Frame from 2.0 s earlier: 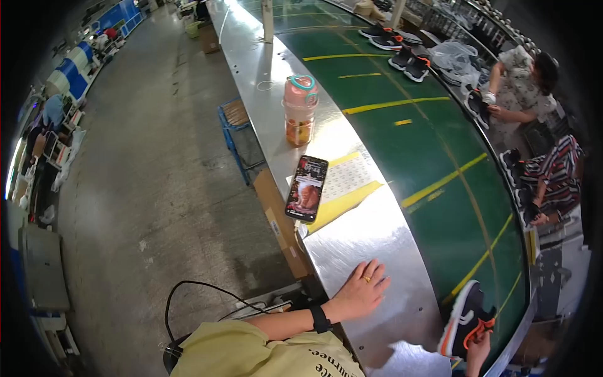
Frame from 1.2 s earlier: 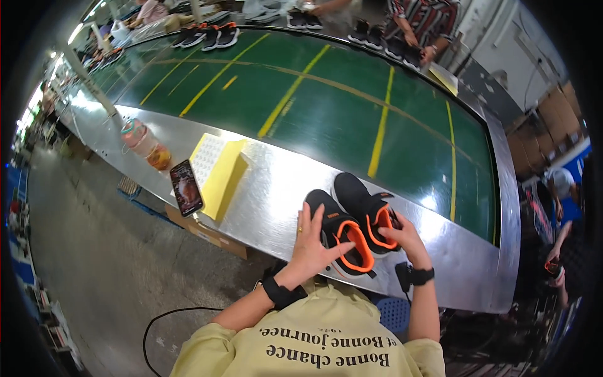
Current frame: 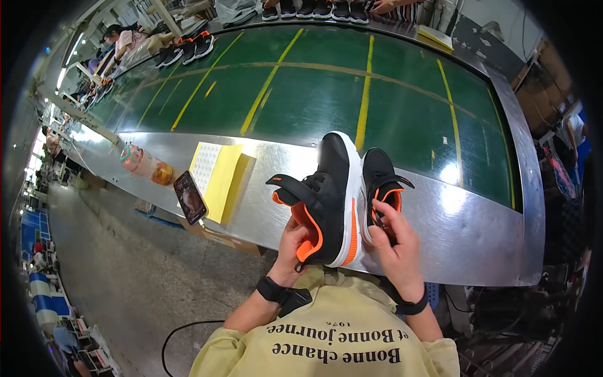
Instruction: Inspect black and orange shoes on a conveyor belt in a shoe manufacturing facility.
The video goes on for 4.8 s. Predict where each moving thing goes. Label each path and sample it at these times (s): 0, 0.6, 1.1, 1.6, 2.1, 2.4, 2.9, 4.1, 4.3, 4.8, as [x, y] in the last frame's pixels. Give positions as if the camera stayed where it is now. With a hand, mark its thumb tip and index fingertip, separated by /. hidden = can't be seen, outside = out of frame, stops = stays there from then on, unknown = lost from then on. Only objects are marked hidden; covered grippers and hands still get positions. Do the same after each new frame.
black and orange sneaker: [325, 200] [308, 212] [312, 214] [314, 215] [317, 217] [315, 216] [358, 217] [418, 205] [406, 207] [345, 198]
black and orange sneaker: [381, 187] [381, 187] [381, 187] [381, 187] [381, 187] [381, 187] [420, 208] [440, 226] [442, 223] [400, 209]
small black thread snips: [379, 217] [342, 221] [326, 215] [313, 214] [396, 205] [433, 200] hidden hidden hidden [410, 226]
left hand: [311, 227]/[312, 203] [284, 215]/[285, 196] [297, 200]/[294, 198] [299, 202]/[298, 202] [244, 196]/[252, 202] [285, 219]/[281, 212] [336, 227]/[335, 212] [394, 231]/[378, 165] [390, 234]/[373, 174] [334, 189]/[325, 169]
right hand: [375, 227]/[379, 205] [337, 228]/[344, 215] [317, 220]/[329, 207] [311, 220]/[321, 210] [354, 205]/[357, 193] [409, 206]/[423, 193] [421, 226]/[412, 214] [422, 233]/[410, 219] [419, 232]/[415, 218] [394, 230]/[403, 214]

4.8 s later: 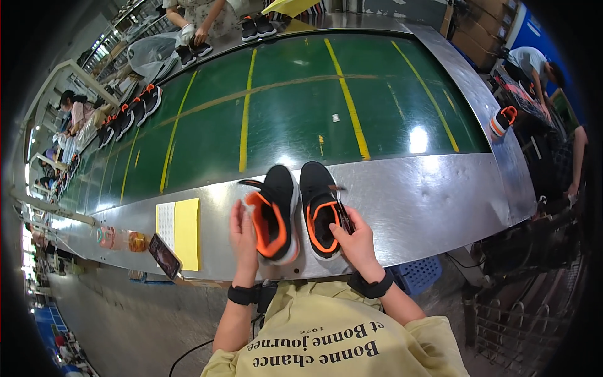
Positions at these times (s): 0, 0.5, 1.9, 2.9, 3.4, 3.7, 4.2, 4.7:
black and orange sneaker: [276, 213] [272, 193] [272, 193] [272, 193] [277, 194] [333, 121] [332, 25] [342, 29]
black and orange sneaker: [320, 208] [328, 206] [330, 207] [307, 213] [300, 182] [331, 85] [323, 40] [329, 50]
small black thread snips: [345, 219] [353, 208] [337, 191] [358, 211] [358, 211] [358, 211] [362, 209] [365, 206]
left hand: [254, 212]/[245, 196] [323, 196]/[311, 154] [313, 182]/[313, 179] [303, 217]/[282, 183] [252, 227]/[256, 218] [279, 244]/[277, 238] [278, 246]/[276, 242] [283, 231]/[281, 228]
right hand: [331, 228]/[338, 208] [336, 218]/[345, 201] [338, 192]/[335, 191] [337, 253]/[336, 224] [294, 227]/[296, 207] [348, 93]/[347, 95] [325, 41]/[322, 40] [369, 189]/[367, 170]

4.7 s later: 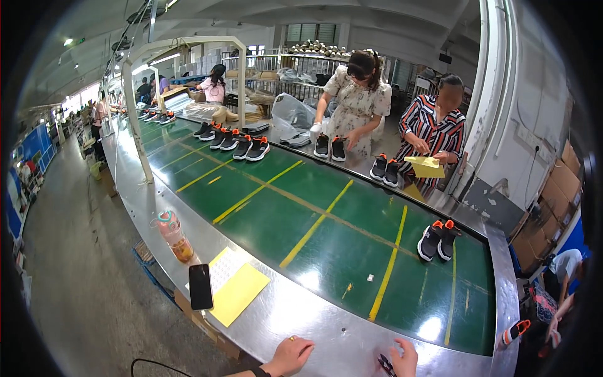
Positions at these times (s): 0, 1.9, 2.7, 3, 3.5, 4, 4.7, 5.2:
black and orange sneaker: hidden [456, 316] [453, 312] [450, 313] [350, 340] [339, 339] [338, 341] [352, 335]
black and orange sneaker: hidden [472, 324] [471, 315] [468, 315] [383, 335] [372, 340] [384, 352] [379, 348]
small black thread snips: [386, 365] [400, 361] hidden hidden hidden [393, 352] [399, 359] [403, 365]
left hand: [313, 349]/[313, 346] [314, 345]/[314, 343] [313, 349]/[314, 346] [322, 349]/[321, 347] [335, 347]/[330, 333] [333, 349]/[325, 328] [315, 355]/[322, 340] [327, 356]/[334, 336]
right hand: [390, 353]/[397, 339] [396, 361]/[402, 361] [454, 328]/[458, 325] [443, 327]/[453, 323] [359, 370]/[364, 361] [376, 350]/[383, 340] [381, 371]/[378, 360] [390, 364]/[394, 356]

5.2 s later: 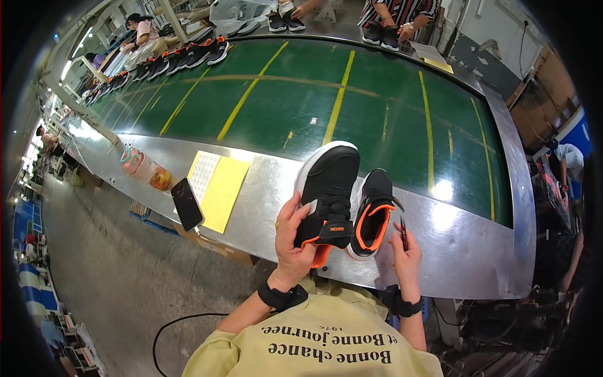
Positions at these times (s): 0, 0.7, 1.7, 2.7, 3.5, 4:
black and orange sneaker: [326, 200] [334, 204] [329, 210] [329, 210] [329, 210] [340, 210]
black and orange sneaker: [371, 214] [371, 214] [375, 211] [359, 216] [366, 217] [377, 209]
small black thread snips: [403, 234] [400, 221] [407, 243] [393, 233] [408, 230] [407, 225]
left hand: [310, 234]/[307, 205] [319, 242]/[324, 213] [377, 210]/[387, 196] [342, 213]/[352, 199] [313, 216]/[298, 190] [320, 214]/[333, 220]
right hand: [392, 234]/[396, 224] [392, 222]/[394, 211] [398, 244]/[405, 236] [371, 240]/[388, 224] [397, 230]/[401, 225] [372, 266]/[378, 231]

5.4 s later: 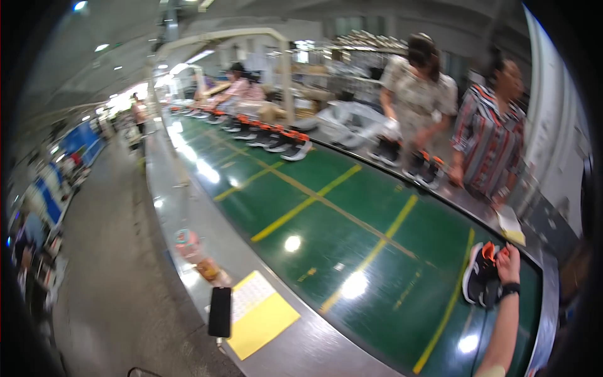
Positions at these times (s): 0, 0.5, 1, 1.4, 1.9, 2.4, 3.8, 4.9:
black and orange sneaker: [491, 287] [477, 204] stops
black and orange sneaker: [477, 273] [461, 197] stops
right hand: [504, 246]/[502, 244] [426, 374]/[432, 361] outside outside outside outside outside outside

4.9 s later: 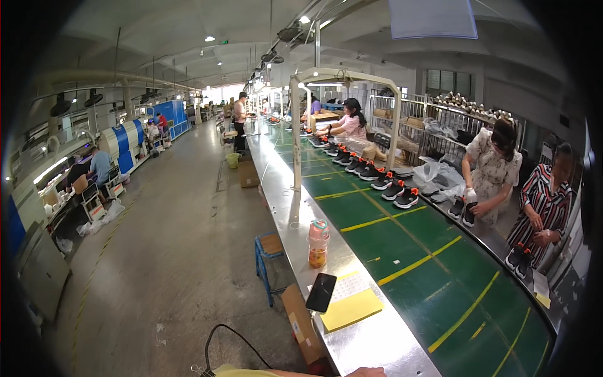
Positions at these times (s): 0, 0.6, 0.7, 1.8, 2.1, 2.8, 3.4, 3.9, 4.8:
black and orange sneaker: hidden hidden hidden outside outside [402, 373] [393, 375] [390, 374] [416, 371]
left hand: outside outside outside [362, 367]/[364, 367] [360, 367]/[362, 367] [390, 374]/[393, 357] outside/[384, 364] outside/[380, 372] outside/[406, 365]

